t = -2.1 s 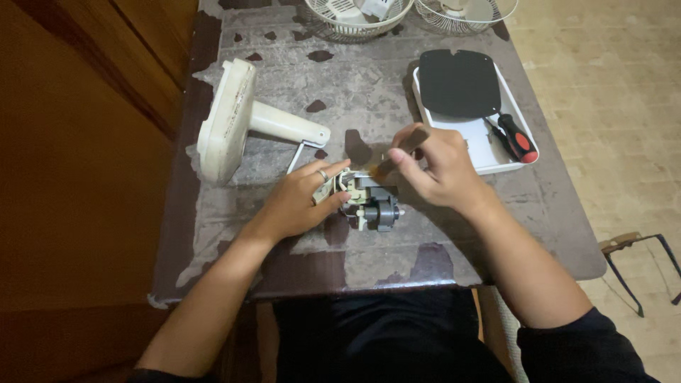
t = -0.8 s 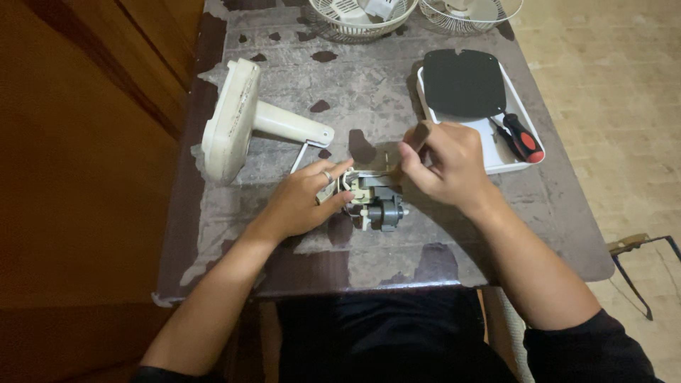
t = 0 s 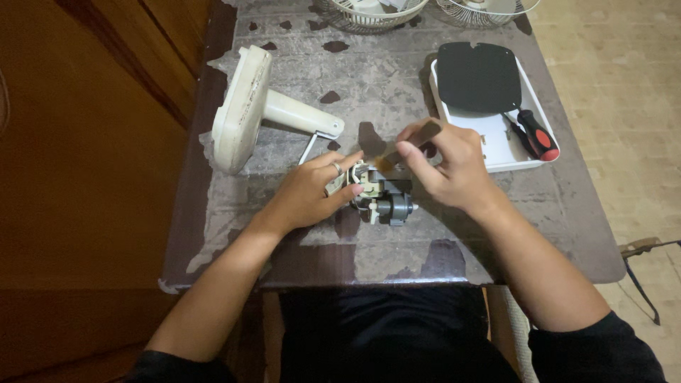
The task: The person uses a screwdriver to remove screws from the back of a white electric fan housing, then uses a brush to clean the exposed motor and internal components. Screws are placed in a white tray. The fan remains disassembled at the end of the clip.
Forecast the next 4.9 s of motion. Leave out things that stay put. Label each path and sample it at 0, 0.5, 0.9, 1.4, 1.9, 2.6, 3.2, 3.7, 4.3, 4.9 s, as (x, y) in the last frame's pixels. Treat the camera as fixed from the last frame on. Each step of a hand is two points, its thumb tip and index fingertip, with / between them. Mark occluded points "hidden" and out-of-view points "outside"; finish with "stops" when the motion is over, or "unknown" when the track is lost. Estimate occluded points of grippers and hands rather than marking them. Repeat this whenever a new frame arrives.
wooden-handled brush with orange bristles: (409, 146) (410, 142) (420, 139) (422, 135) (417, 137) (410, 138) (410, 137) (407, 144) (389, 154) (400, 152)
left hand: (362, 190)/(362, 153) (362, 189)/(362, 153) (362, 190)/(363, 153) (362, 190)/(363, 153) (363, 188)/(363, 150) (363, 188)/(363, 149) (360, 191)/(362, 153) (357, 191)/(359, 156) (360, 189)/(355, 168) (355, 190)/(349, 159)
right hand: (403, 145)/(407, 143) (407, 140)/(411, 141) (415, 133)/(419, 132) (417, 131)/(422, 130) (412, 134)/(416, 131) (406, 136)/(410, 133) (404, 137)/(408, 134) (400, 141)/(403, 139) (390, 157)/(388, 149) (397, 149)/(396, 150)

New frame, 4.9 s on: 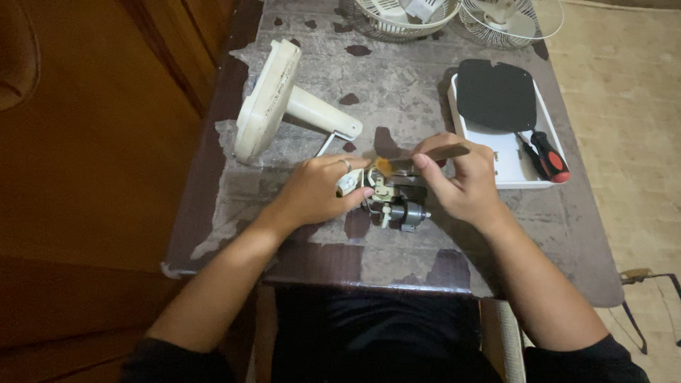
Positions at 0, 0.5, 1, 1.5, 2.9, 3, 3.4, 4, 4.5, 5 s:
wooden-handled brush with orange bristles: (421, 159) (416, 157) (415, 158) (409, 162) (443, 147) (441, 148) (449, 145) (456, 144) (448, 147) (450, 148)
right hand: (419, 155)/(417, 156) (415, 155)/(413, 156) (412, 157)/(413, 156) (404, 163)/(404, 161) (438, 139)/(441, 144) (438, 140)/(441, 144) (445, 136)/(448, 138) (451, 134)/(456, 135) (445, 139)/(448, 143) (447, 141)/(450, 144)

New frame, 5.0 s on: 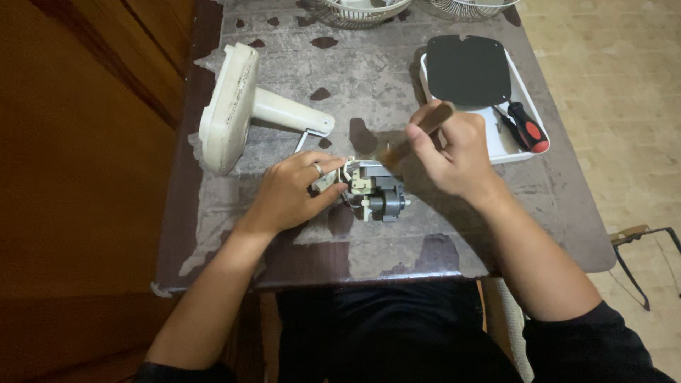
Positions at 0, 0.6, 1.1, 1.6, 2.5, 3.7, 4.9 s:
wooden-handled brush with orange bristles: (416, 135) (398, 138) (389, 144) (397, 140) (383, 153) (383, 155) (392, 144)
right hand: (412, 128)/(416, 131) (393, 134)/(396, 134) (387, 141)/(388, 144) (390, 135)/(387, 137) (377, 150)/(374, 152) (379, 152)/(380, 150) (389, 140)/(388, 142)

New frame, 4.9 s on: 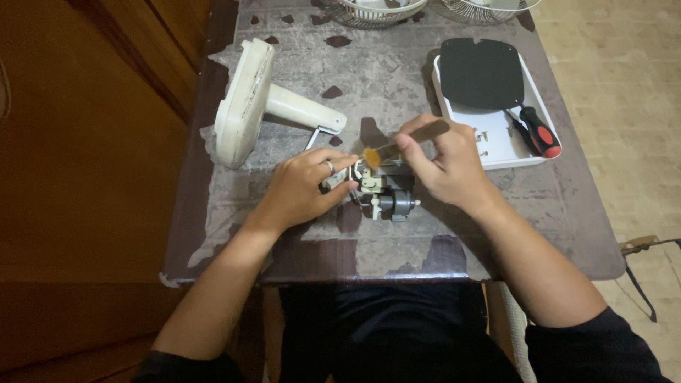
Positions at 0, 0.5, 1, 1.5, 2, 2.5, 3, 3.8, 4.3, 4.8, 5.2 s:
wooden-handled brush with orange bristles: (405, 143) (389, 155) (391, 153) (399, 147) (390, 153) (398, 147) (396, 151) (397, 148) (415, 132) (404, 137) (408, 133)
right hand: (403, 138)/(401, 140) (385, 156)/(385, 157) (388, 154)/(389, 152) (393, 145)/(392, 145) (386, 153)/(388, 152) (392, 146)/(392, 148) (391, 151)/(392, 150) (393, 146)/(393, 145) (410, 129)/(410, 132) (400, 130)/(398, 134) (402, 128)/(401, 134)

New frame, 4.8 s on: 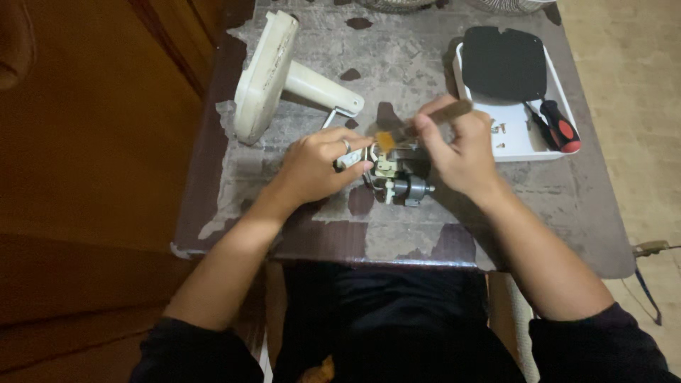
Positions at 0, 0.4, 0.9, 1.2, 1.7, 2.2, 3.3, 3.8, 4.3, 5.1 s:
wooden-handled brush with orange bristles: (425, 123) (429, 120) (423, 125) (427, 125) (411, 133) (421, 131) (465, 120) (444, 134) (445, 119) (459, 125)
right hand: (421, 116)/(418, 121) (422, 115)/(421, 121) (417, 120)/(415, 127) (421, 120)/(421, 122) (407, 131)/(408, 132) (417, 126)/(415, 128) (459, 112)/(463, 115) (436, 124)/(439, 130) (437, 116)/(440, 114) (455, 119)/(448, 129)

